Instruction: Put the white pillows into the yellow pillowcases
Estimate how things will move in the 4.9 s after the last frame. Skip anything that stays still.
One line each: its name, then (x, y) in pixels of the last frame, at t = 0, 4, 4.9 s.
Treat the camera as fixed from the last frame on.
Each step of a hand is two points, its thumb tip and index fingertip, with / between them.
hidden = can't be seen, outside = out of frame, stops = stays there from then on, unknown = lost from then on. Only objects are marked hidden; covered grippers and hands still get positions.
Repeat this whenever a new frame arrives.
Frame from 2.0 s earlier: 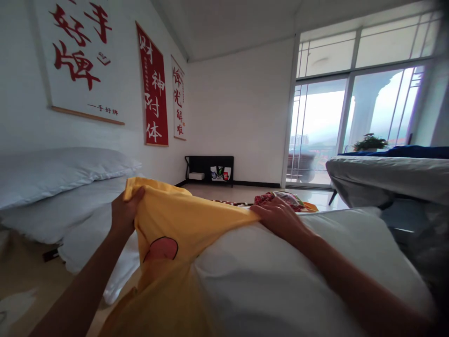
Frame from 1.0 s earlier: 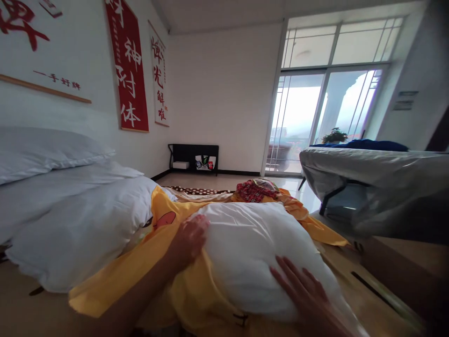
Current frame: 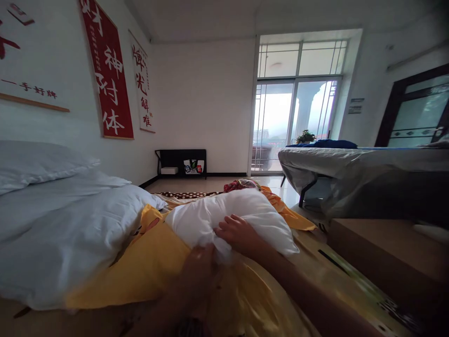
white pillow: (232, 220) (279, 270) (276, 266)
yellow pillowcase with rabbit print: (151, 262) (148, 216) (154, 217)
left hand: (223, 267)/(218, 252) (204, 212)/(205, 208) (230, 218)/(230, 214)

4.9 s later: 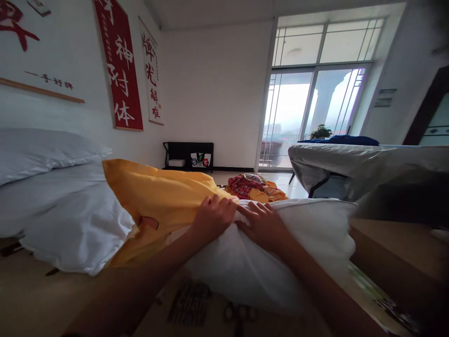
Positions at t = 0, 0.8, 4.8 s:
white pillow: (270, 253) (266, 255) (205, 253)
yellow pillowcase with rabbit print: (158, 201) (167, 208) (209, 203)
left hand: (229, 206)/(229, 203) (208, 230)/(212, 221) (162, 219)/(157, 228)
right hand: (237, 222)/(235, 207) (236, 215)/(235, 201) (255, 204)/(251, 202)

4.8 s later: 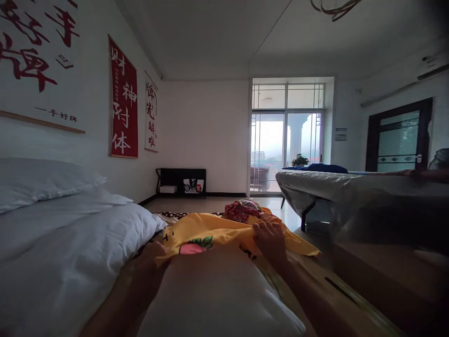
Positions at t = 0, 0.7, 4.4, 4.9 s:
white pillow: (214, 295) (202, 312) outside outside
yellow pillowcase with rabbit print: (214, 234) (204, 246) hidden hidden
left hand: (170, 255)/(162, 267) (147, 285)/(149, 284) unknown
right hand: (258, 234)/(253, 231) (259, 286)/(250, 259) unknown

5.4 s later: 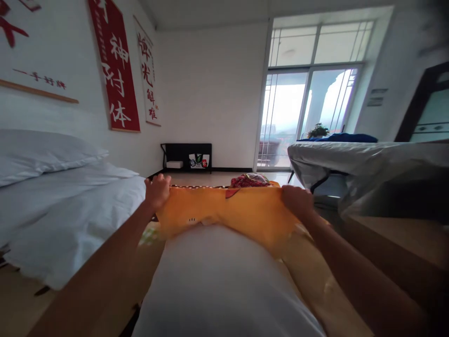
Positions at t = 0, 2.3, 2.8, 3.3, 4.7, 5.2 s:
white pillow: (224, 286) (220, 284) (241, 293) (237, 290) (231, 277) (216, 257)
yellow pillowcase with rabbit print: (224, 211) (228, 220) (228, 220) (228, 220) (224, 215) (221, 213)
right hand: (286, 190)/(283, 195) (246, 263)/(237, 256) (258, 269)/(245, 261) unknown

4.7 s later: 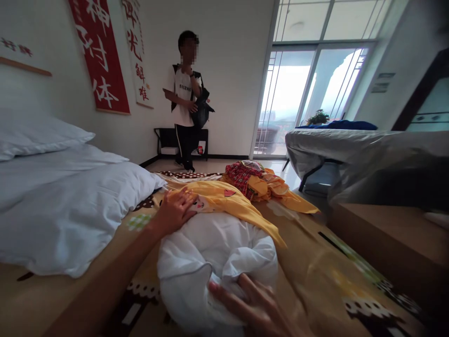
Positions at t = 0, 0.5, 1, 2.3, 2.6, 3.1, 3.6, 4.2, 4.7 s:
white pillow: (216, 265) (201, 243) (215, 257) hidden (239, 265) (227, 241) (237, 241) (231, 228) (233, 229)
yellow pillowcase with rabbit print: (214, 201) (212, 199) (210, 198) (212, 194) (206, 192) (199, 192) (194, 193) stops
right hand: (253, 303)/(214, 283) (200, 233)/(189, 228) (220, 236)/(214, 236) unknown

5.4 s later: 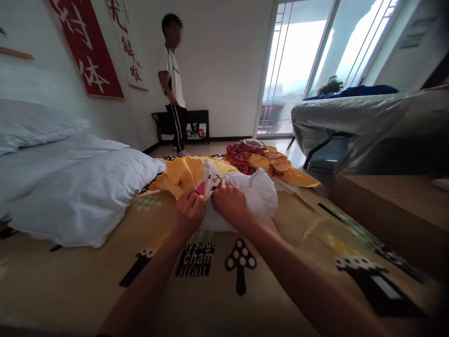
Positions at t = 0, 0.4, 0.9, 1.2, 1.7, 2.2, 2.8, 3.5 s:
white pillow: (235, 200) (229, 203) (239, 214) (251, 227) (251, 216) (249, 214) (239, 218) (210, 248)
yellow pillowcase with rabbit print: (193, 176) (193, 176) (209, 147) (218, 160) (223, 156) (229, 154) (192, 185) (170, 198)
left hand: (199, 198)/(201, 203) (181, 200)/(183, 196) (190, 165)/(188, 167) (219, 170)/(227, 177) (206, 173)/(209, 170) (218, 168)/(223, 164) (183, 219)/(188, 220) (190, 223)/(203, 222)
right hand: (218, 194)/(219, 196) (223, 198)/(218, 187) (235, 205)/(244, 173) (250, 214)/(237, 192) (267, 199)/(261, 183) (251, 200)/(238, 178) (222, 239)/(206, 222) (238, 246)/(235, 238)

